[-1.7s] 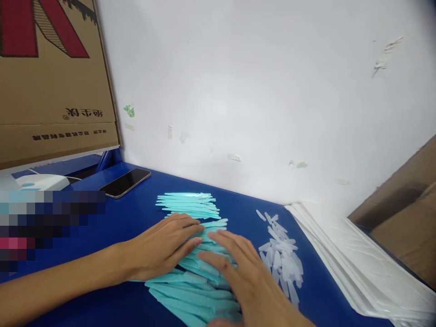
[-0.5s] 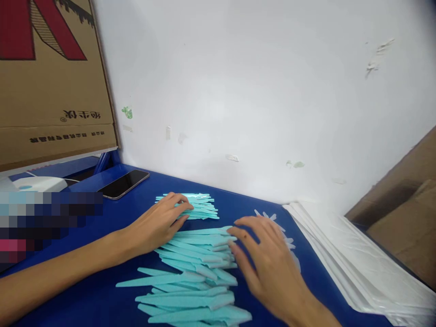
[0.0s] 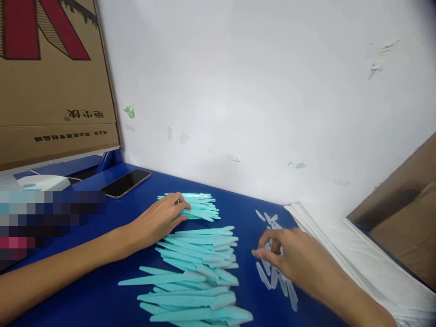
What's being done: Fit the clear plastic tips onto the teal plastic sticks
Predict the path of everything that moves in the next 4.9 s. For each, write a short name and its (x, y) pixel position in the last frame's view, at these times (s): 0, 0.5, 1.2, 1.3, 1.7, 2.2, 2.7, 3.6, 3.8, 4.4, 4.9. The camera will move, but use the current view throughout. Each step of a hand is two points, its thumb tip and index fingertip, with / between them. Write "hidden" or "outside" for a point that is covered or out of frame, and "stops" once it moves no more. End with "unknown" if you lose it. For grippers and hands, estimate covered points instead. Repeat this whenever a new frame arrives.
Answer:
teal plastic stick: (189, 213) (189, 215) (188, 215) (187, 215) (190, 215) (196, 221) (194, 227) (198, 239) hidden hidden hidden
clear plastic tip: hidden (263, 275) (253, 230) (251, 230) (248, 228) (235, 233) (230, 237) (225, 249) hidden hidden hidden
left hand: (189, 214)/(190, 211) (188, 214)/(188, 216) (189, 213)/(186, 217) (189, 212)/(186, 217) (190, 212)/(190, 216) (191, 222)/(199, 224) (193, 227)/(202, 228) (199, 241)/(201, 242) (190, 214)/(190, 221) (187, 215)/(186, 219) (185, 214)/(184, 218)
right hand: (258, 249)/(261, 252) (266, 277)/(267, 277) (257, 230)/(249, 225) (257, 229)/(246, 224) (252, 230)/(247, 230) (244, 238)/(235, 231) (240, 244)/(230, 237) (232, 251)/(225, 250) (232, 251)/(225, 246) (268, 227)/(268, 231) (267, 245)/(262, 245)

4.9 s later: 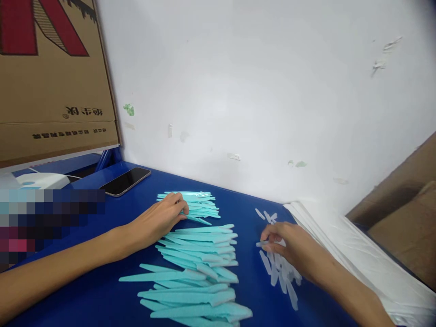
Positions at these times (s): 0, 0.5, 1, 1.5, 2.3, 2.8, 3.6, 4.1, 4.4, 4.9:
teal plastic stick: (188, 216) (179, 214) (194, 219) (199, 235) hidden hidden hidden hidden hidden hidden
clear plastic tip: (263, 243) (253, 233) (242, 226) (224, 243) hidden hidden hidden hidden hidden hidden
teal plastic stick: hidden hidden hidden hidden hidden (177, 214) (178, 211) (194, 224) stops
clear plastic tip: hidden hidden hidden hidden hidden (260, 256) (248, 232) (234, 237) (236, 237) (231, 235)
left hand: (186, 212)/(184, 216) (191, 210)/(189, 215) (193, 219)/(198, 222) (198, 236)/(207, 238) (195, 237)/(196, 243) (184, 215)/(185, 218) (185, 208)/(184, 215) (187, 222)/(203, 220) (187, 221)/(203, 221) (190, 227)/(206, 225)
right hand: (267, 243)/(263, 243) (256, 229)/(255, 233) (249, 229)/(241, 226) (234, 248)/(226, 243) (266, 241)/(267, 245) (259, 249)/(258, 254) (255, 232)/(243, 230) (241, 242)/(231, 233) (245, 237)/(236, 231) (242, 237)/(237, 238)

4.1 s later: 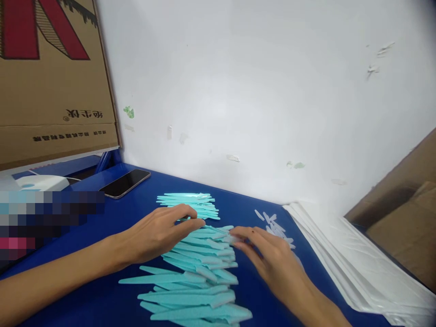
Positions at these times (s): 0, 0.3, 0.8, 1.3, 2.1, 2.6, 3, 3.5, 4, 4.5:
teal plastic stick: (193, 226) (194, 226) (196, 227) (195, 242) hidden hidden hidden hidden hidden hidden
clear plastic tip: (232, 238) (234, 238) (230, 237) (221, 249) hidden hidden hidden hidden hidden hidden
left hand: (186, 224)/(202, 222) (186, 223)/(202, 223) (190, 228)/(205, 226) (192, 243)/(212, 243) (201, 254)/(205, 257) (190, 218)/(193, 220) (189, 216)/(188, 216) (188, 215)/(191, 208) (188, 215)/(186, 213) (188, 214)/(182, 216)
right hand: (240, 243)/(230, 235) (243, 238)/(234, 232) (240, 238)/(236, 239) (233, 252)/(227, 263) (270, 240)/(270, 241) (269, 257)/(267, 256) (265, 254)/(265, 258) (262, 252)/(262, 258) stops

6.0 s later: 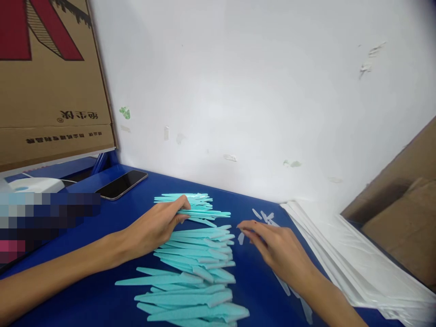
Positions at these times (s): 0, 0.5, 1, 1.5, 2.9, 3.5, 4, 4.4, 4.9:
clear plastic tip: (241, 237) (244, 237) (240, 231) (236, 223) (223, 238) hidden hidden hidden hidden
bunch of teal plastic sticks: (199, 213) (198, 215) (200, 213) (202, 217) (197, 210) (198, 212) (198, 216) (192, 215) (191, 219)
clear plastic tip: hidden hidden hidden hidden hidden (267, 229) (256, 221) (246, 225) (244, 228)
left hand: (186, 214)/(185, 215) (182, 214)/(187, 216) (193, 215)/(186, 228) (194, 221)/(193, 230) (188, 217)/(185, 228) (190, 220)/(186, 229) (194, 220)/(184, 234) (189, 216)/(191, 214) (182, 209)/(188, 208)
right hand: (248, 232)/(238, 227) (249, 236)/(240, 234) (257, 231)/(241, 225) (245, 222)/(243, 221) (230, 236)/(229, 241) (269, 230)/(271, 233) (258, 222)/(258, 225) (250, 226)/(247, 227) (248, 229)/(244, 228)

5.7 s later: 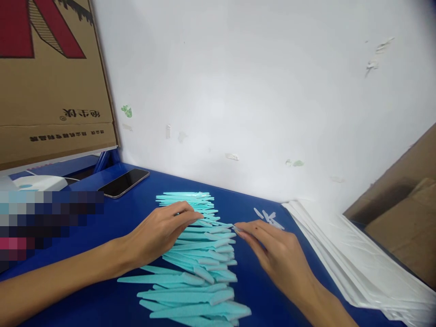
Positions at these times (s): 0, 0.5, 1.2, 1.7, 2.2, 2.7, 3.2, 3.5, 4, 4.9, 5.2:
teal plastic stick: (198, 218) (200, 219) (198, 236) (194, 246) hidden hidden hidden hidden hidden hidden hidden
clear plastic tip: (235, 227) (234, 226) (222, 242) (221, 249) hidden hidden hidden hidden hidden hidden hidden
teal plastic stick: hidden hidden hidden hidden hidden hidden (187, 217) (194, 218) (198, 225) (198, 233) (197, 237)
clear plastic tip: hidden hidden hidden hidden hidden (276, 242) (265, 219) (249, 226) (237, 227) (226, 240) (223, 244)
left hand: (187, 219)/(205, 217) (187, 222)/(207, 217) (189, 237)/(211, 236) (191, 217)/(196, 221) (188, 223)/(186, 225) (188, 216)/(185, 220) (191, 215)/(189, 219) (192, 219)/(194, 222) (194, 227)/(196, 231) (194, 234)/(202, 236) (195, 239)/(203, 241)
right hand: (245, 233)/(236, 228) (247, 233)/(238, 226) (234, 250)/(224, 245) (229, 252)/(220, 249) (271, 226)/(268, 227) (278, 238)/(275, 241) (267, 218)/(264, 221) (251, 226)/(240, 217) (240, 227)/(240, 227) (226, 242)/(229, 245) (225, 245)/(227, 249)

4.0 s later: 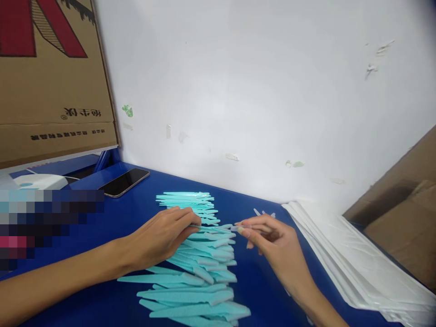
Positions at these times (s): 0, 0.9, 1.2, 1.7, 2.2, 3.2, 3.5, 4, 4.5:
teal plastic stick: (198, 225) (198, 232) (198, 237) (198, 239) (194, 248) hidden hidden hidden hidden
clear plastic tip: (238, 227) (227, 241) (224, 244) (222, 246) hidden hidden hidden hidden hidden
teal plastic stick: hidden hidden hidden hidden hidden hidden (192, 221) (191, 218) (204, 216)
clear plastic tip: hidden hidden hidden hidden hidden (267, 221) (259, 215) (251, 220) (244, 221)
left hand: (194, 227)/(197, 231) (195, 234)/(202, 236) (196, 239)/(204, 241) (196, 240)/(205, 243) (197, 244)/(199, 249) (190, 216)/(194, 220) (191, 220)/(189, 224) (186, 218)/(181, 224) (188, 211)/(192, 217)
right hand: (241, 227)/(241, 227) (226, 243)/(229, 245) (225, 245)/(227, 249) (223, 249)/(223, 253) (267, 237)/(268, 241) (268, 220)/(269, 225) (261, 219)/(255, 209) (253, 222)/(249, 219) (249, 219)/(251, 219)

